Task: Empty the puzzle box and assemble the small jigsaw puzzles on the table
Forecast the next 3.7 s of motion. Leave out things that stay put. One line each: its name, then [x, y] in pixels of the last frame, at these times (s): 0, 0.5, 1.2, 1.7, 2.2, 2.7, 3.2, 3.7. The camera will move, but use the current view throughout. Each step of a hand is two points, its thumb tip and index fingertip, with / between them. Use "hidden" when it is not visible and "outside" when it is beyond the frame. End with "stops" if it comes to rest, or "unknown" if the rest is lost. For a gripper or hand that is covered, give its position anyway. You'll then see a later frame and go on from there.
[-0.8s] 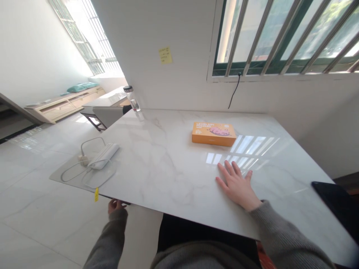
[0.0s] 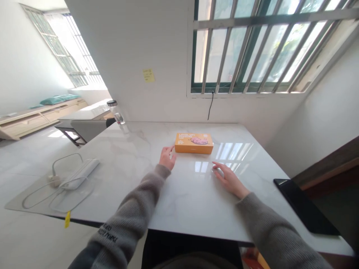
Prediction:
orange puzzle box: [194, 143] [194, 144] [194, 146] [195, 147] [196, 148] [198, 149] [196, 151] [192, 158]
left hand: [174, 156]/[176, 148] [178, 153]/[176, 145] [177, 157]/[175, 148] [177, 157]/[176, 151] [180, 157]/[177, 147] [178, 154]/[178, 150] [178, 148]/[171, 136] [175, 148]/[176, 143]
right hand: [216, 172]/[211, 163] [212, 156]/[211, 147] [214, 158]/[212, 153] [215, 153]/[216, 156] [218, 153]/[217, 158] [224, 152]/[221, 155] [213, 162]/[212, 162] [212, 169]/[213, 171]

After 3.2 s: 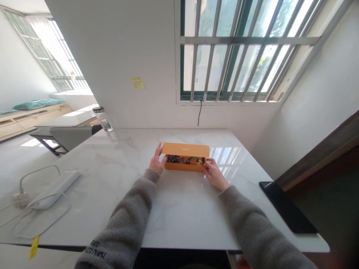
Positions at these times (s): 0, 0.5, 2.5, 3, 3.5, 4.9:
orange puzzle box: [186, 158] [182, 165] [186, 160] [170, 164] [157, 164] [186, 143]
left hand: [168, 155]/[161, 143] [165, 155]/[166, 150] unknown
right hand: [203, 168]/[202, 168] [202, 176]/[203, 177] [195, 153]/[188, 151] [163, 156]/[163, 158] [165, 160]/[165, 153] [197, 160]/[201, 149]

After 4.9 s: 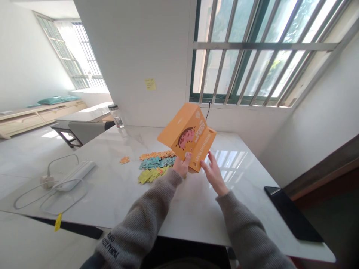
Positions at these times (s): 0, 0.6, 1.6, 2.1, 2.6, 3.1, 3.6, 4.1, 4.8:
orange puzzle box: [194, 142] [208, 159] [205, 165] [210, 164] [201, 169] [207, 172] [203, 171] stops
left hand: [191, 152]/[194, 149] [210, 182]/[217, 179] [186, 167]/[187, 162] [186, 167]/[187, 162] [188, 165]/[182, 154] [203, 179]/[202, 164] [205, 182]/[203, 165] [203, 180]/[203, 165] [200, 178]/[202, 164]
right hand: [203, 159]/[208, 149] [222, 161]/[222, 152] [210, 183]/[208, 168] [208, 179]/[211, 168] [225, 173]/[218, 164] [218, 168]/[213, 157] [206, 169]/[200, 159] [209, 170]/[202, 161] [204, 173]/[198, 162]

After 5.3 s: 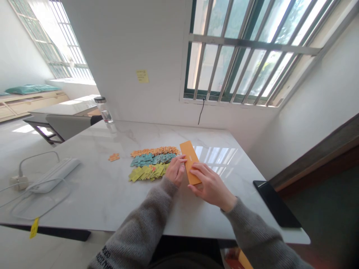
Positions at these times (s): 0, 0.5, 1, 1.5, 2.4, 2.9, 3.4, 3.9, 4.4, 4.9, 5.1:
orange puzzle box: [192, 162] [197, 164] [201, 160] [219, 153] [248, 157] stops
left hand: [183, 165]/[188, 161] [189, 168]/[189, 161] [193, 173]/[194, 166] [193, 173]/[193, 168] [195, 175]/[194, 170] [181, 168]/[184, 168] [148, 175]/[150, 166] [148, 177]/[151, 167] [145, 172]/[148, 167] [137, 173]/[136, 164] [141, 179]/[139, 170]
right hand: [190, 185]/[188, 173] [199, 183]/[197, 164] [203, 178]/[193, 168] [216, 163]/[216, 151] [243, 165]/[244, 154] [183, 170]/[179, 162] [172, 175]/[166, 168] [156, 177]/[153, 170] [152, 175]/[149, 174] [164, 160]/[163, 164] [158, 165]/[158, 164]

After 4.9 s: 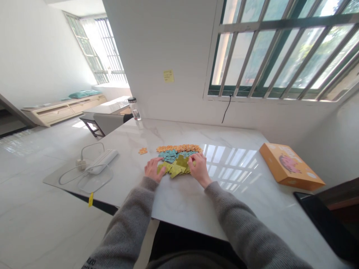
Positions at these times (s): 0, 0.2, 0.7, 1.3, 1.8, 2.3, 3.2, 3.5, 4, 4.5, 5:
pile of green-backed puzzle pieces: [176, 168] [173, 169] [175, 168] [183, 168] [203, 168] [202, 166] [199, 166] [199, 165] [200, 164] [204, 165] [204, 170]
pile of blue-backed puzzle pieces: [176, 156] [176, 156] [176, 156] [183, 155] [203, 151] [207, 152] stops
pile of orange-backed puzzle pieces: [179, 149] [179, 149] [179, 149] [185, 147] [203, 145] stops
left hand: [164, 167]/[163, 159] [167, 173]/[165, 165] [144, 156]/[143, 151] [175, 154]/[171, 148] [200, 150]/[195, 144] [204, 186]/[206, 167] [197, 184]/[198, 179] [196, 185]/[198, 179] [182, 167]/[183, 163] [200, 172]/[200, 159] [197, 171]/[204, 162]
right hand: [190, 158]/[188, 162] [183, 162]/[183, 160] [188, 169]/[187, 160] [195, 152]/[195, 146] [210, 149]/[211, 144] [213, 169]/[210, 159] [202, 184]/[201, 180] [204, 183]/[204, 184] [222, 169]/[218, 163] [211, 175]/[209, 163] [212, 176]/[206, 161]

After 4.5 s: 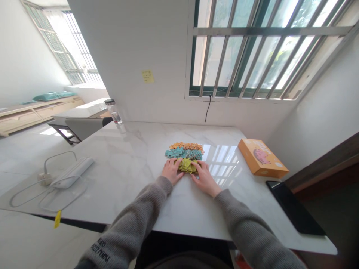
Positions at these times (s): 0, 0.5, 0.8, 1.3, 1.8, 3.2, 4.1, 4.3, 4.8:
pile of green-backed puzzle pieces: [187, 166] [187, 171] [188, 169] [185, 169] [182, 168] [178, 166] [184, 170] [189, 173] [188, 172]
small stack of green-backed puzzle pieces: hidden hidden hidden [204, 168] [197, 169] [196, 176] [202, 163] [200, 163] hidden
left hand: [183, 173]/[183, 160] [180, 173]/[186, 163] [181, 172]/[186, 164] [183, 166]/[182, 160] [187, 174]/[180, 158] [180, 167]/[173, 156] [183, 168]/[180, 159] [189, 169]/[187, 161] [186, 165]/[189, 160]
right hand: [193, 175]/[191, 163] [194, 176]/[187, 161] [190, 174]/[188, 166] [189, 170]/[188, 155] [200, 163]/[198, 154] [193, 184]/[192, 169] [207, 160]/[205, 153] [204, 163]/[203, 154] [196, 174]/[187, 170]

